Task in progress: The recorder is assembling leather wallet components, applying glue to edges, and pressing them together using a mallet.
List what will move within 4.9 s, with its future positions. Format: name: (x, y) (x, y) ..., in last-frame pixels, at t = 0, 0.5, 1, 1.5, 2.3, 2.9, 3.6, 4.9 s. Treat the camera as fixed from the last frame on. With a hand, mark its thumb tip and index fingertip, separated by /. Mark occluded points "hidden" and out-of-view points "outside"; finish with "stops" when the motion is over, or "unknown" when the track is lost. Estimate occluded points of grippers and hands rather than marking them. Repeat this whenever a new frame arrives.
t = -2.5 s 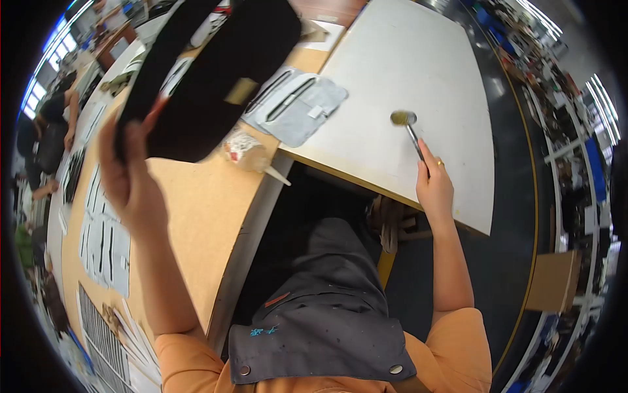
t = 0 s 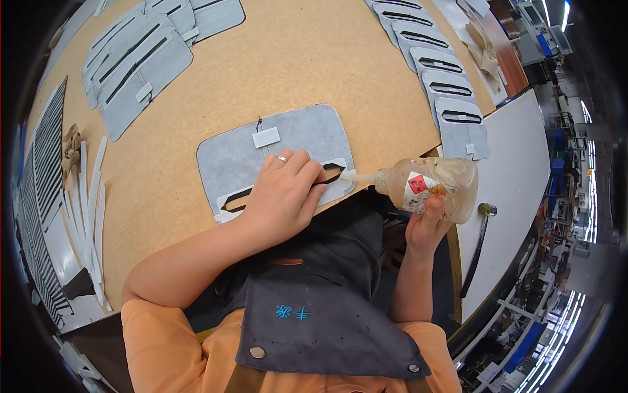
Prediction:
translucent glue bottle: (428, 187) (426, 196) (425, 166) (428, 173) (456, 160) (422, 177) (417, 185) (448, 178)
gray slotted leather panel: hidden hidden (273, 159) (275, 160) (259, 179) (277, 195) stops
right hand: (429, 199)/(442, 167) (426, 211)/(442, 167) (412, 182)/(440, 145) (397, 190)/(444, 147) (483, 167)/(453, 144) (422, 186)/(417, 159) (406, 202)/(430, 163) (472, 190)/(441, 159)

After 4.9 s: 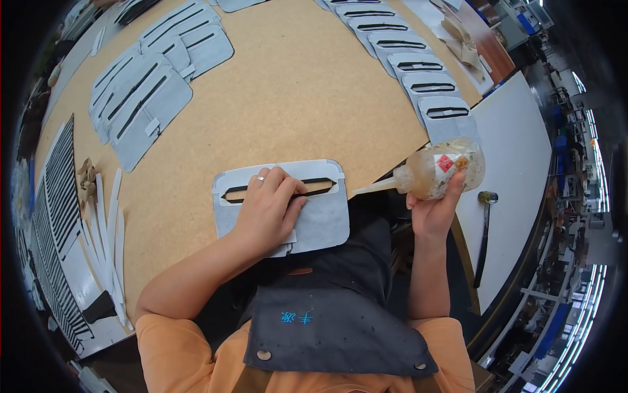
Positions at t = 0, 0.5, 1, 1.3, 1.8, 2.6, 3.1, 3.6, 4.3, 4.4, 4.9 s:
translucent glue bottle: (440, 171) (428, 144) (388, 111) stops
gray slotted leather panel: (282, 207) (280, 178) (264, 35) outside (263, 6) stops
gray slotted leather panel: (174, 22) (174, 22) (174, 22) (174, 22) (174, 22) outside (281, 176) (296, 200) (296, 199) (295, 198) (289, 206)
left hand: (300, 200)/(300, 192) (292, 168)/(288, 162) (278, 94)/(270, 72) (293, 112)/(290, 94) (296, 108)/(294, 93) (303, 110)/(300, 95) (354, 288)/(374, 276) (322, 203)/(330, 179) (326, 201)/(335, 171) (326, 200)/(335, 171) (237, 192)/(234, 163)
right hand: (464, 177)/(432, 155) (439, 127)/(424, 106) (309, 20)/(305, 8) outside (239, 4)/outside outside (341, 136)/(334, 120) (343, 165)/(339, 147) (350, 183)/(351, 171) (349, 183)/(350, 171) (315, 193)/(315, 178)

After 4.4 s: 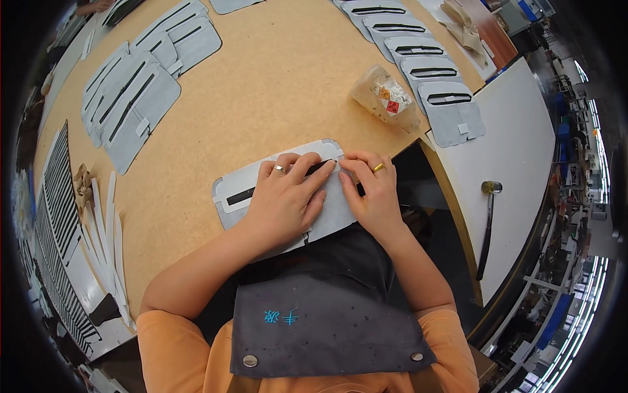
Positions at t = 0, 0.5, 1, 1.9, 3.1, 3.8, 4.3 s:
gray slotted leather panel: (286, 196) (281, 203) (284, 202) (283, 203) (273, 199) (274, 202) (270, 199)
left hand: (320, 195)/(328, 165) (228, 191)/(224, 161) (231, 186)/(232, 174) (231, 183)/(231, 174) (289, 171)/(294, 153) (269, 190)/(275, 177) (269, 191)/(272, 174)
right hand: (344, 176)/(344, 164) (308, 189)/(306, 174) (266, 216)/(249, 200) (268, 216)/(239, 201) (321, 154)/(312, 143) (311, 166)/(297, 154) (288, 182)/(277, 164)

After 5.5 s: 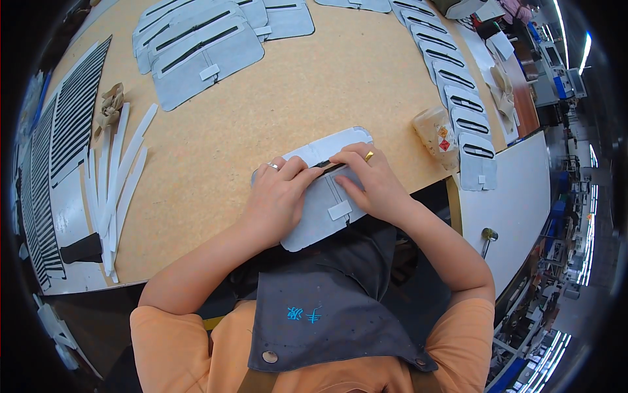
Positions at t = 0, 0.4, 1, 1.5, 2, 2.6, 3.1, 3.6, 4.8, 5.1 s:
gray slotted leather panel: (318, 189) (318, 188) (318, 191) (318, 191) (286, 144) (284, 140) (288, 139) (287, 140) (288, 144) (283, 148)
left hand: (302, 186)/(318, 171) (298, 190)/(314, 171) (260, 215)/(274, 191) (275, 167)/(273, 149) (323, 228)/(317, 232) (299, 187)/(292, 153) (268, 171)/(280, 146) (312, 165)/(315, 145) (292, 183)/(295, 165) (280, 187)/(289, 174)
right hand: (344, 176)/(337, 161) (357, 173)/(346, 155) (309, 201)/(299, 189) (362, 164)/(355, 155) (379, 171)/(376, 159) (324, 169)/(305, 147) (353, 134)/(350, 121) (351, 148)/(349, 139) (319, 175)/(310, 159) (317, 178)/(303, 167)

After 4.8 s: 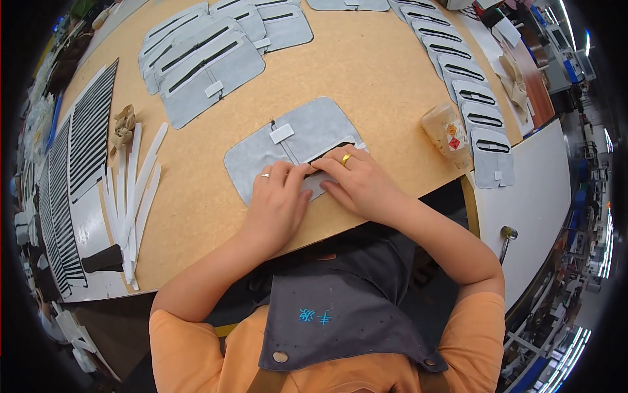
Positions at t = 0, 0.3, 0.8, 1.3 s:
left hand: (302, 191)/(303, 174) (290, 195)/(298, 182) (291, 196)/(301, 184) (290, 204)/(302, 187)
right hand: (328, 183)/(318, 167) (326, 185)/(312, 175) (331, 187)/(314, 179) (331, 190)/(317, 185)

